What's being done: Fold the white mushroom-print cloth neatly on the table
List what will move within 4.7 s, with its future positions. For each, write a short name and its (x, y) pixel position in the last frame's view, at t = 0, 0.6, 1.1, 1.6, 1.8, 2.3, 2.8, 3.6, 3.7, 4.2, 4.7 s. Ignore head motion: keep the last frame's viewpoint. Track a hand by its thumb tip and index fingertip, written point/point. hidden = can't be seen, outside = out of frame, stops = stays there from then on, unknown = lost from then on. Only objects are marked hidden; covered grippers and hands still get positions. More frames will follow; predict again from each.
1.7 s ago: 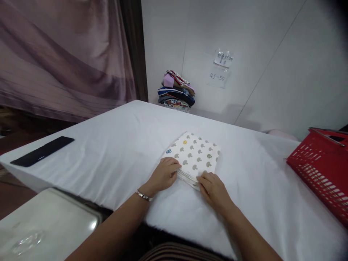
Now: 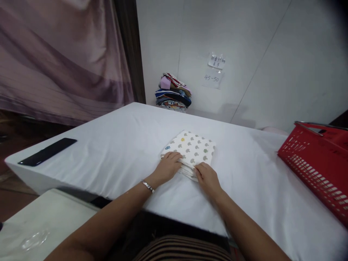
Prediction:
left hand: (181, 165)/(182, 168) (177, 165)/(180, 168) (181, 168)/(184, 168) (192, 171)/(193, 172) (191, 172)/(193, 172) (169, 160)/(171, 163) (162, 158)/(165, 159) (163, 158)/(167, 158) (165, 159)/(168, 159) (167, 157)/(167, 161) (161, 160)/(164, 161)
right hand: (197, 169)/(194, 170) (191, 173)/(189, 169) (196, 172)/(190, 166) (195, 175)/(191, 168) (196, 173)/(190, 169) (197, 173)/(190, 169) (197, 176)/(188, 171) (191, 171)/(189, 172) (190, 171)/(189, 172) (197, 172)/(190, 172) (196, 175)/(189, 176)

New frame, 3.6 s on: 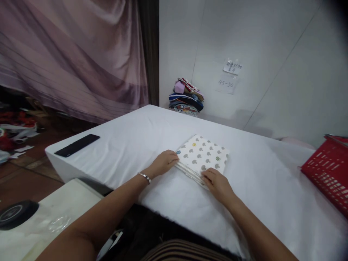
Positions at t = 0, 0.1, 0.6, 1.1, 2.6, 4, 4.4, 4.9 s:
white mushroom-print cloth: (202, 157) (202, 157) (202, 158) (202, 157) (201, 157) (214, 155) (225, 156) (228, 153)
left hand: (176, 161)/(179, 161) (178, 162)/(180, 162) (179, 160)/(179, 164) (173, 162)/(177, 164) (173, 164)/(178, 165) (191, 152)/(190, 153) (204, 148)/(203, 150) (216, 164)/(219, 164)
right hand: (204, 177)/(201, 177) (202, 177)/(201, 178) (209, 179)/(201, 177) (208, 181)/(200, 181) (208, 188)/(199, 181) (235, 150)/(235, 149) (256, 159)/(253, 157) (228, 175)/(228, 175)

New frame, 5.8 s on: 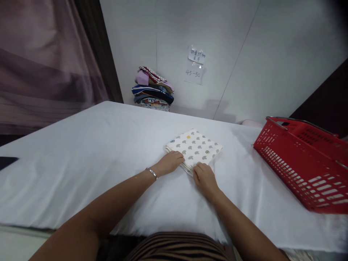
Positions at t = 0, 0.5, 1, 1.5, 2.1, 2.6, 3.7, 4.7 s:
left hand: (180, 161)/(183, 163) (182, 163)/(183, 164) (183, 165)/(184, 165) (177, 161)/(179, 162) (166, 147)/(169, 146) (163, 149)/(165, 149) (163, 149)/(166, 147) (170, 153)/(171, 155)
right hand: (195, 171)/(194, 173) (194, 173)/(192, 171) (195, 173)/(193, 173) (183, 175)/(180, 162) (184, 175)/(179, 164) (184, 175)/(178, 164) (186, 173)/(180, 164) (186, 166)/(182, 165)

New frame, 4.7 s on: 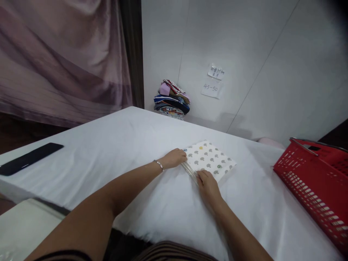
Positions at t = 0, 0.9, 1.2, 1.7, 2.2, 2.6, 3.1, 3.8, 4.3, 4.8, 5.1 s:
white mushroom-print cloth: (209, 160) (208, 161) (207, 160) (206, 160) (207, 160) (204, 162) (203, 164) (202, 166) (202, 163) (201, 161) (203, 160)
left hand: (184, 160)/(184, 162) (181, 162)/(182, 164) (180, 162)/(182, 164) (192, 162)/(192, 164) (198, 164)/(199, 157) (197, 165)/(198, 157) (197, 166)/(197, 158) (197, 167)/(197, 158) (198, 166)/(197, 158) (198, 166)/(198, 159) (200, 170)/(202, 164)
right hand: (199, 176)/(195, 175) (198, 176)/(196, 178) (196, 177)/(194, 179) (197, 187)/(193, 182) (196, 192)/(193, 192) (211, 162)/(213, 156) (192, 147)/(195, 141) (196, 144)/(199, 140) (210, 149)/(213, 143) (224, 163)/(223, 158) (226, 178)/(224, 173)

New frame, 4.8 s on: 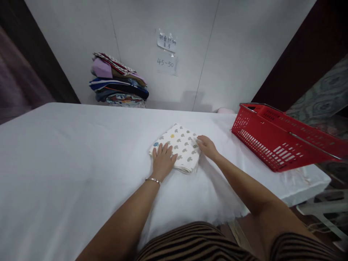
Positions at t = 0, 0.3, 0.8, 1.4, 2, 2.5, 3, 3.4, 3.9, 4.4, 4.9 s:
white mushroom-print cloth: (177, 148) (179, 147) (179, 146) (181, 145) (181, 144) (191, 141) (186, 160) (174, 165) (173, 169) (172, 169) (170, 170)
left hand: (175, 154)/(173, 147) (178, 157)/(178, 151) (190, 176)/(193, 159) (190, 172)/(191, 157) (183, 162)/(188, 153) (178, 143)/(181, 134) (159, 123)/(162, 121) (154, 148)/(154, 149) (146, 149)/(143, 149) (151, 164)/(146, 169) (144, 165)/(144, 170)
right hand: (198, 142)/(196, 138) (202, 155)/(200, 151) (200, 157)/(198, 159) (198, 164)/(195, 166) (204, 161)/(204, 151) (204, 151)/(206, 140) (222, 128)/(218, 121) (189, 148)/(193, 142) (178, 145)/(175, 143) (152, 143)/(147, 142) (148, 142)/(147, 143)

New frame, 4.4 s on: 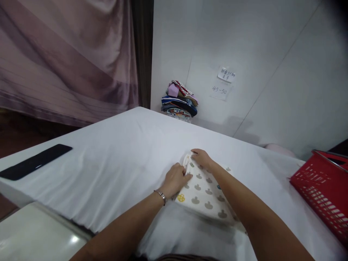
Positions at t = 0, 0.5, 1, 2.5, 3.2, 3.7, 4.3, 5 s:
left hand: (190, 175)/(185, 177) (185, 172)/(183, 178) (182, 172)/(181, 175) (199, 188)/(192, 170) (204, 166)/(197, 156) (205, 168)/(196, 156) (197, 171)/(194, 161) (194, 203)/(197, 185)
right hand: (194, 155)/(190, 152) (191, 153)/(190, 153) (188, 154)/(187, 155) (193, 171)/(190, 161) (200, 170)/(198, 159) (213, 172)/(216, 163) (241, 205)/(239, 194) (234, 227)/(230, 207)

